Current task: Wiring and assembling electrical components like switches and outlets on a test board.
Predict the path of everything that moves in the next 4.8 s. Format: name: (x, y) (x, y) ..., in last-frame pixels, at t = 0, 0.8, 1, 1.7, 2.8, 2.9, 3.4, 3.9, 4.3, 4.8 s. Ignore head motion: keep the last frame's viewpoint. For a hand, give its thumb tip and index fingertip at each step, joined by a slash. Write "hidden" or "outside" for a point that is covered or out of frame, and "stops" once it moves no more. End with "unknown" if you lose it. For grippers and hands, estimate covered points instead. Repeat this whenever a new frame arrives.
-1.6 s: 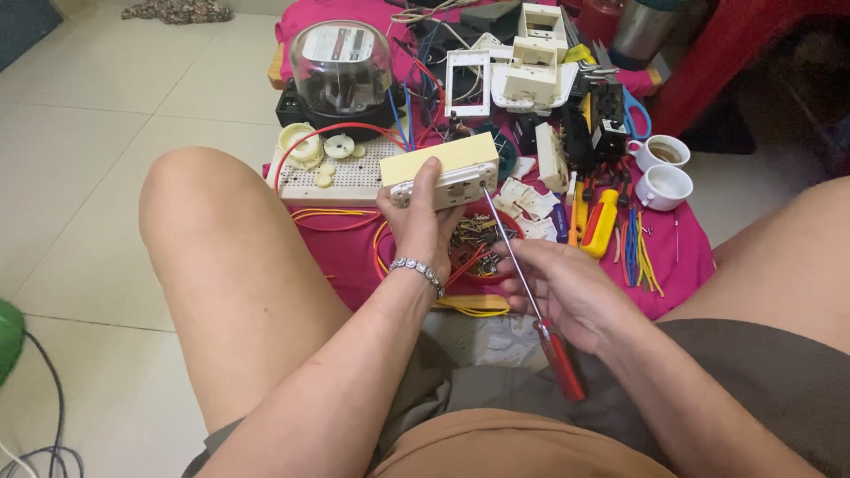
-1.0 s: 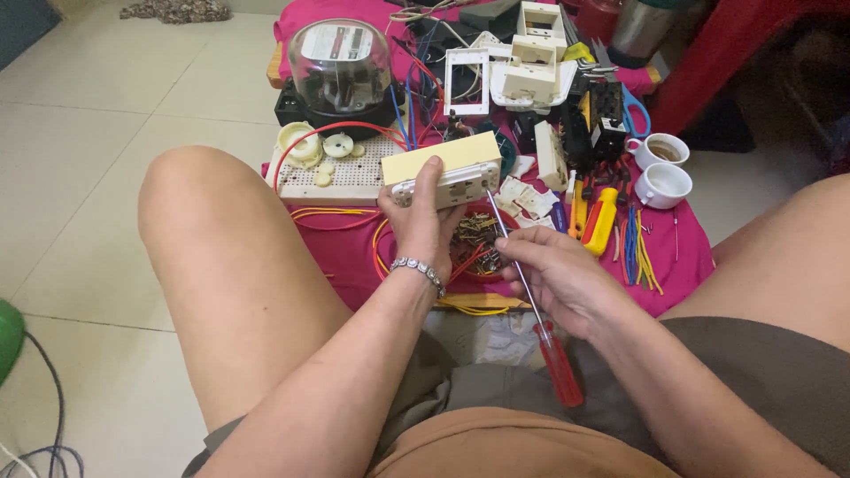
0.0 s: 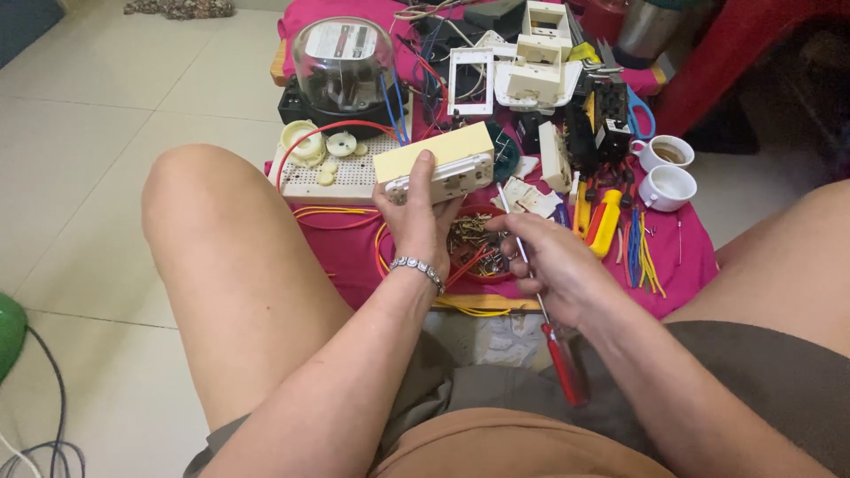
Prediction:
cream plastic outlet mounting box: (434, 151) (436, 154) (437, 154) (442, 157) (449, 158) (449, 160) (454, 160) (455, 161) (462, 164) (464, 167)
white outlet faceplate with blue wires: (444, 178) (446, 182) (446, 182) (451, 183) (456, 186) (456, 187) (460, 190) (459, 190) (466, 194) (468, 196)
red-handled screwdriver: (539, 299) (533, 295) (533, 296) (530, 300) (529, 305) (530, 306) (534, 307) (527, 310) (526, 315) (530, 317)
left hand: (429, 146)/(384, 176) (433, 149)/(388, 179) (436, 150)/(388, 179) (440, 151)/(390, 174) (447, 152)/(392, 171) (450, 153)/(395, 172) (457, 154)/(400, 169) (454, 156)/(400, 170) (465, 159)/(408, 169) (466, 162)/(410, 171)
right hand: (512, 215)/(495, 220) (497, 213)/(480, 214) (498, 213)/(481, 214) (495, 216)/(493, 219) (497, 209)/(498, 213) (498, 203)/(489, 211) (498, 202)/(489, 208) (495, 208)/(489, 206) (503, 210)/(494, 210) (506, 215)/(501, 214)

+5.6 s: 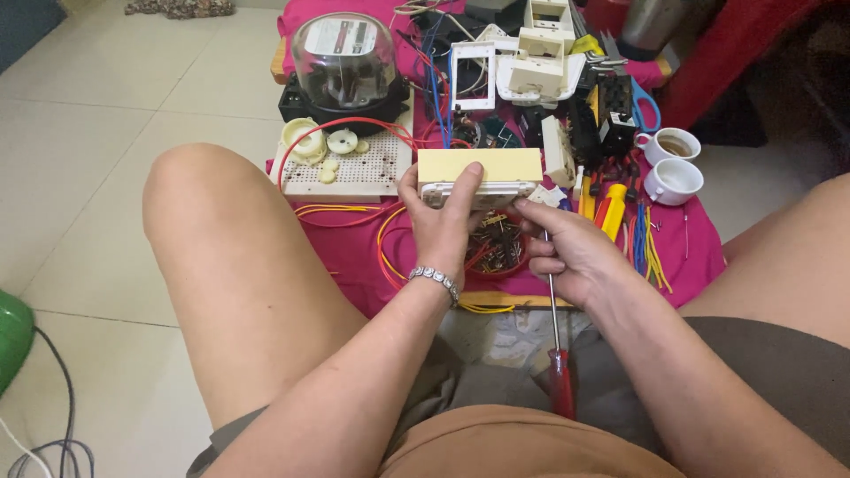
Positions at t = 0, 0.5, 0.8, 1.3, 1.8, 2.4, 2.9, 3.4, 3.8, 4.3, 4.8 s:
left hand: (483, 158)/(420, 161) (483, 161)/(422, 157) (464, 151)/(425, 157) stops

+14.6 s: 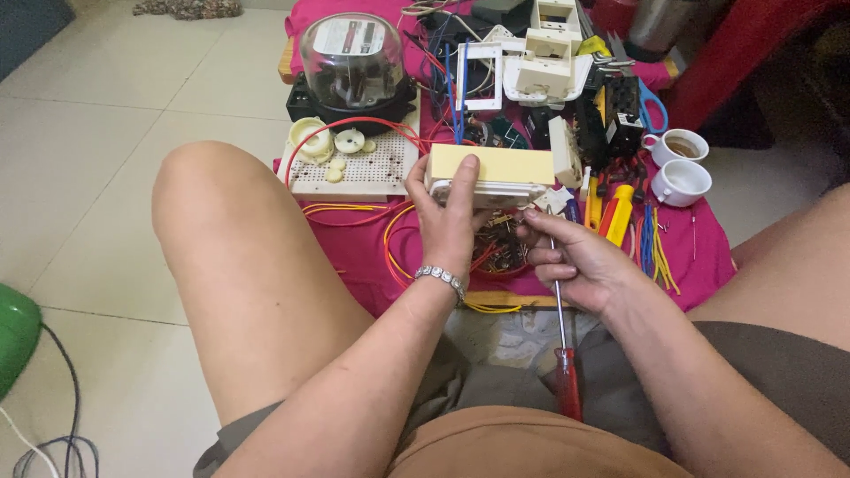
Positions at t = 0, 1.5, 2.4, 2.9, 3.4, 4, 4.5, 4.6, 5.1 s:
cream plastic outlet mounting box: (491, 165) (490, 169) (521, 169) (516, 161) (519, 153) (373, 102) (429, 87) (437, 60) (459, 103)
white outlet faceplate with blue wires: (490, 194) (506, 195) (523, 198) (520, 209) (531, 211) (553, 231) (562, 216) (561, 208) (568, 198)
left hand: (475, 151)/(429, 153) (500, 154)/(447, 141) (518, 175)/(477, 144) (490, 157)/(471, 151) (496, 162)/(482, 166) (333, 102)/(322, 127) (407, 95)/(378, 106) (411, 79)/(380, 80) (418, 131)/(394, 100)
right hand: (526, 212)/(528, 218) (536, 178)/(512, 196) (544, 184)/(537, 198) (545, 188)/(542, 201) (532, 184)/(526, 205) (564, 181)/(554, 208) (586, 164)/(557, 203) (589, 165)/(552, 190) (607, 157)/(568, 182)

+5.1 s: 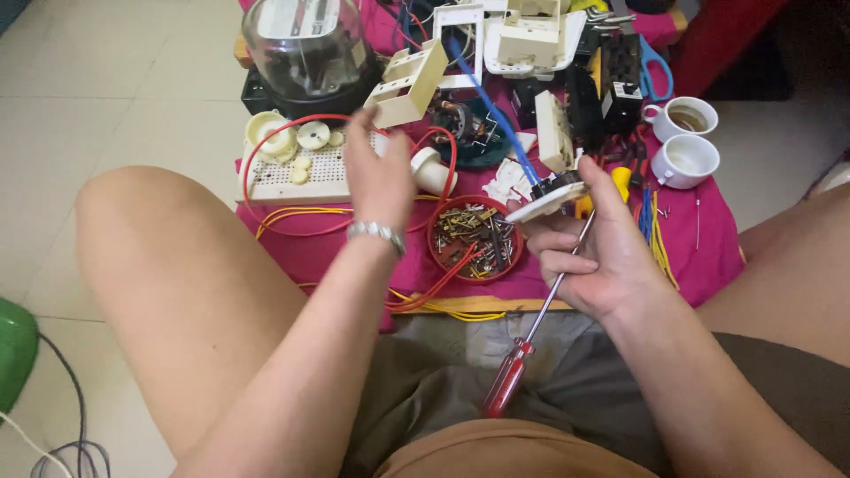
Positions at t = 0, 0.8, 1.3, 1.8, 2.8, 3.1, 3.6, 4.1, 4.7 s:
white outlet faceplate with blue wires: (547, 200) (510, 189) (476, 167) (418, 172) (481, 200) (483, 218) (432, 171) (448, 155) (480, 193)
red-handled screwdriver: (545, 308) (525, 313) (506, 317) (593, 238) (614, 214) (614, 214) (540, 208) (515, 224) (515, 224)
slim orange tester screwdriver: (563, 209) (563, 209) (563, 209) (563, 209) hidden hidden hidden (558, 234) (563, 232)
left hand: (398, 139)/(373, 108) (470, 185)/(468, 183) (426, 164)/(431, 166) (364, 151)/(401, 159) (448, 159)/(473, 191) (477, 184)/(492, 210) (422, 154)/(431, 160) (448, 162)/(422, 139) (483, 203)/(455, 173)
right hand: (584, 160)/(547, 185) (546, 179)/(498, 225) (473, 270)/(453, 294) (557, 212)/(541, 229) (581, 179)/(554, 173) (590, 174)/(554, 172) (541, 228)/(536, 204) (570, 240)/(579, 234) (566, 229)/(574, 230)

